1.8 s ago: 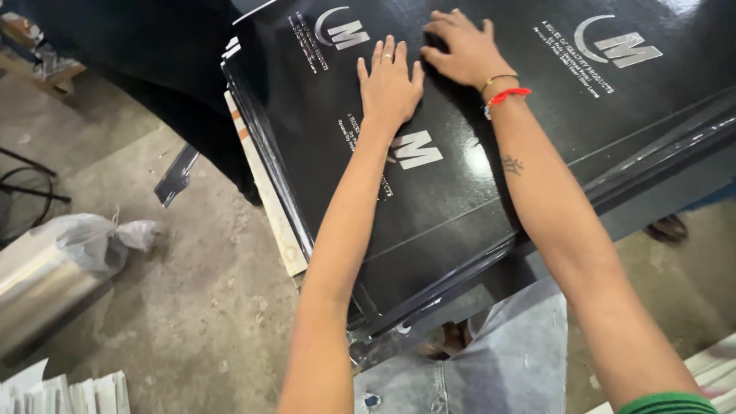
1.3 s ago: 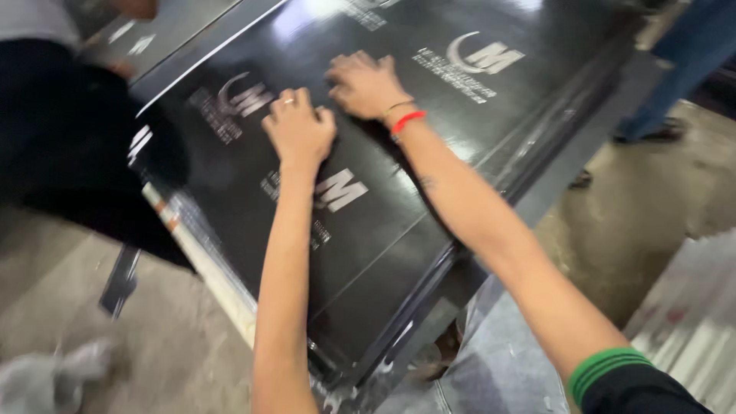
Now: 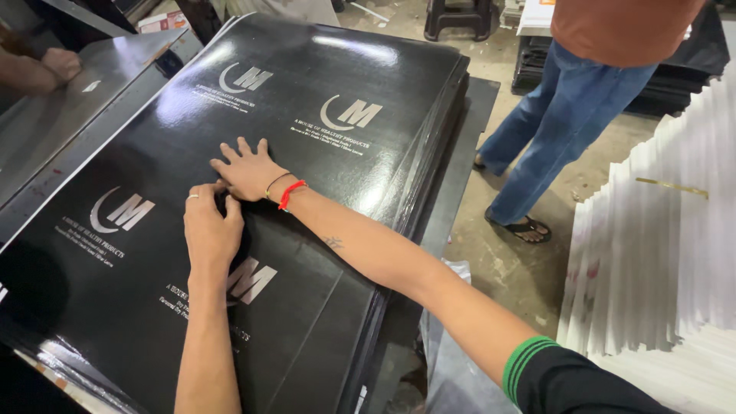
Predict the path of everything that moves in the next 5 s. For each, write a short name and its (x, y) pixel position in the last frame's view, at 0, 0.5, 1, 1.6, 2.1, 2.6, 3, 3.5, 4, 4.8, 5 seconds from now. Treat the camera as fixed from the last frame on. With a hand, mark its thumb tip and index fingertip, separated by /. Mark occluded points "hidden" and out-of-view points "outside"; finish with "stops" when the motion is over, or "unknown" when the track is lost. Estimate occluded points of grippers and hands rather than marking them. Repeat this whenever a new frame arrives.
left hand: (231, 195)/(223, 187) (226, 197)/(218, 190) (228, 200)/(220, 191) (235, 199)/(216, 188) (236, 200)/(219, 186) (238, 200)/(219, 187) (217, 203)/(200, 197) (205, 202)/(192, 195) (193, 209)/(180, 199) (173, 218)/(152, 215) (159, 223)/(136, 221)
right hand: (227, 188)/(215, 160) (219, 185)/(211, 161) (212, 188)/(209, 163) (212, 178)/(209, 162) (211, 178)/(210, 161) (212, 176)/(211, 162) (212, 178)/(211, 163) (207, 198)/(199, 187) (219, 194)/(202, 182) (213, 180)/(208, 174) (223, 166)/(220, 161)

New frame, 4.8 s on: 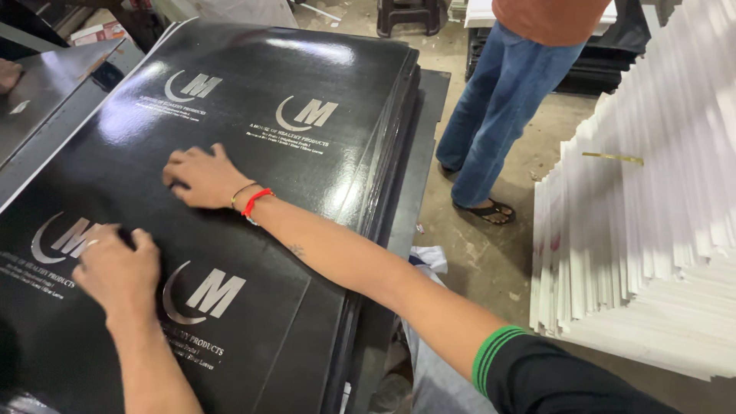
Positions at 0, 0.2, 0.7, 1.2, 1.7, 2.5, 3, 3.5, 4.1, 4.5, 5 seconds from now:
left hand: (138, 233)/(116, 232) (123, 240)/(98, 240) (111, 251)/(85, 254) (144, 237)/(119, 235) (157, 233)/(140, 227) (161, 228)/(144, 222) (132, 251)/(104, 250) (133, 251)/(110, 250) (140, 230)/(131, 222) (149, 223)/(138, 216) (133, 233)/(122, 228)
right hand: (179, 191)/(173, 185) (187, 175)/(184, 171) (184, 185)/(174, 180) (169, 211)/(163, 204) (169, 212)/(164, 203) (162, 218)/(157, 211) (180, 194)/(173, 180) (181, 194)/(175, 182) (176, 196)/(168, 181) (165, 212)/(160, 198) (172, 202)/(168, 190)

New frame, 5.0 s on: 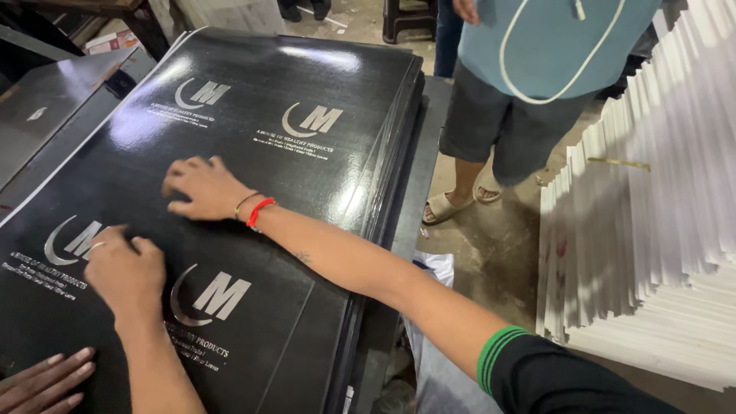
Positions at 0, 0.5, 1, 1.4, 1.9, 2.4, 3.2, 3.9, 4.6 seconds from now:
glossy black printed sheet: (207, 184) (207, 184) (193, 185) (159, 229) (108, 238) hidden hidden hidden hidden
glossy black printed sheet: hidden hidden hidden hidden (273, 293) (212, 271) (204, 313) (222, 305) (216, 318)
left hand: (137, 239)/(126, 234) (129, 242)/(115, 238) (177, 224)/(159, 219) (161, 249)/(146, 241) outside/(268, 388) outside outside outside outside
right hand: (176, 209)/(172, 196) (180, 204)/(180, 193) (174, 219)/(169, 207) (238, 274)/(223, 261) (302, 323)/(288, 307) (316, 405)/(276, 396) (263, 385)/(236, 397) (292, 413)/(270, 405) (283, 407)/(269, 410)

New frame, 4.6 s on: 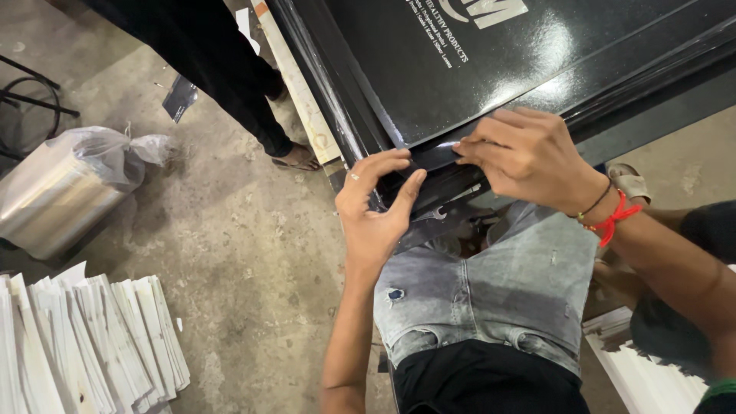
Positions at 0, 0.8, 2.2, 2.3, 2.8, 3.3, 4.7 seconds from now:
glossy black printed sheet: (541, 92) (548, 96) (532, 65) (525, 46) (515, 2) (512, 16) outside
left hand: (420, 173)/(403, 163) (408, 180)/(422, 198) (414, 181)/(425, 206) (415, 180)/(430, 199) (418, 178)/(428, 204) (418, 176)/(420, 215) (420, 180)/(428, 203)
right hand: (468, 160)/(462, 151) (475, 166)/(484, 147) (468, 175)/(460, 150) (470, 172)/(459, 151) (511, 80)/(481, 76) (450, 151)/(442, 123) (450, 182)/(446, 153)

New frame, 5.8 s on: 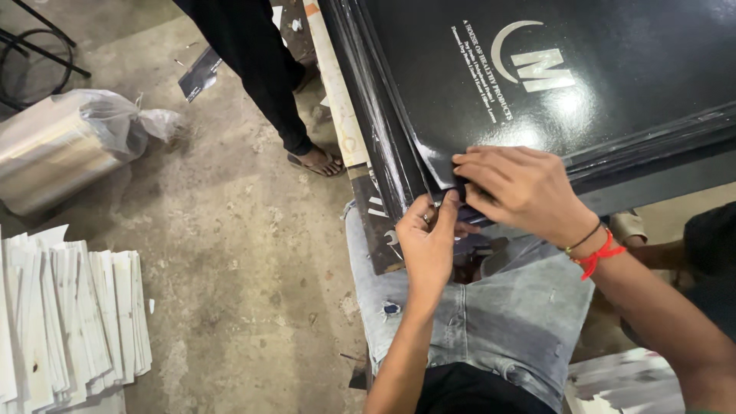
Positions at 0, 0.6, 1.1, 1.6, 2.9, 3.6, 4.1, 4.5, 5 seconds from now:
glossy black printed sheet: hidden hidden (556, 117) (520, 94) (490, 13) outside outside outside hidden
glossy black printed sheet: hidden hidden hidden hidden (570, 136) (583, 116) (608, 72) outside outside
left hand: (453, 194)/(456, 211) (456, 198)/(462, 201) (449, 197)/(459, 191) (455, 183)/(459, 203) (452, 182)/(465, 184) (411, 189)/(385, 174) (420, 205)/(384, 187) (417, 212)/(379, 193) (380, 207)/(371, 188)
right hand: (477, 177)/(478, 167) (477, 149)/(466, 138) (474, 191)/(473, 170) (478, 196)/(476, 168) (473, 168)/(463, 142) (481, 150)/(485, 144) (466, 172)/(472, 161) (455, 194)/(466, 183) (512, 117)/(515, 107)

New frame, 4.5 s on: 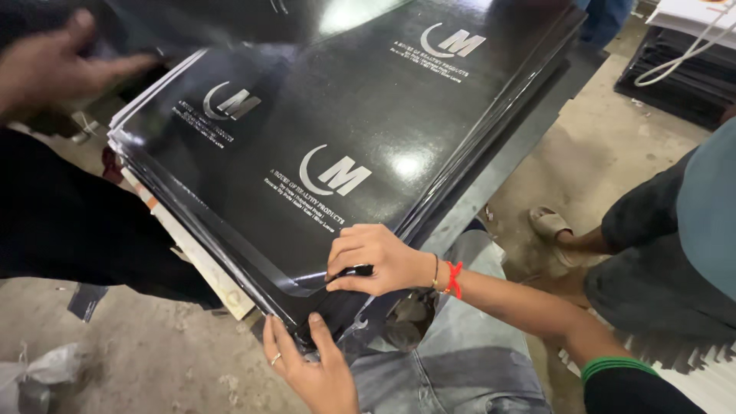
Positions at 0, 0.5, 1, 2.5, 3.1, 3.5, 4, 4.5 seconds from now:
glossy black printed sheet: (339, 98) (375, 74) (343, 84) hidden hidden hidden hidden hidden
glossy black printed sheet: hidden hidden hidden (348, 156) (344, 155) (347, 156) (334, 156) (312, 83)
glossy black printed sheet: hidden hidden hidden hidden hidden hidden (389, 203) (396, 169)
left hand: (315, 317)/(275, 314) (286, 324)/(274, 308) (295, 323)/(279, 303) (288, 289)/(289, 275) (292, 282)/(286, 265) (293, 280)/(292, 266) (287, 276)/(286, 271) (274, 314)/(287, 296)
right hand: (332, 291)/(336, 279) (340, 217)/(338, 209) (313, 277)/(300, 273) (305, 273)/(294, 262) (297, 251)/(263, 251) (291, 268)/(268, 250) (315, 275)/(295, 259) (318, 285)/(313, 276)

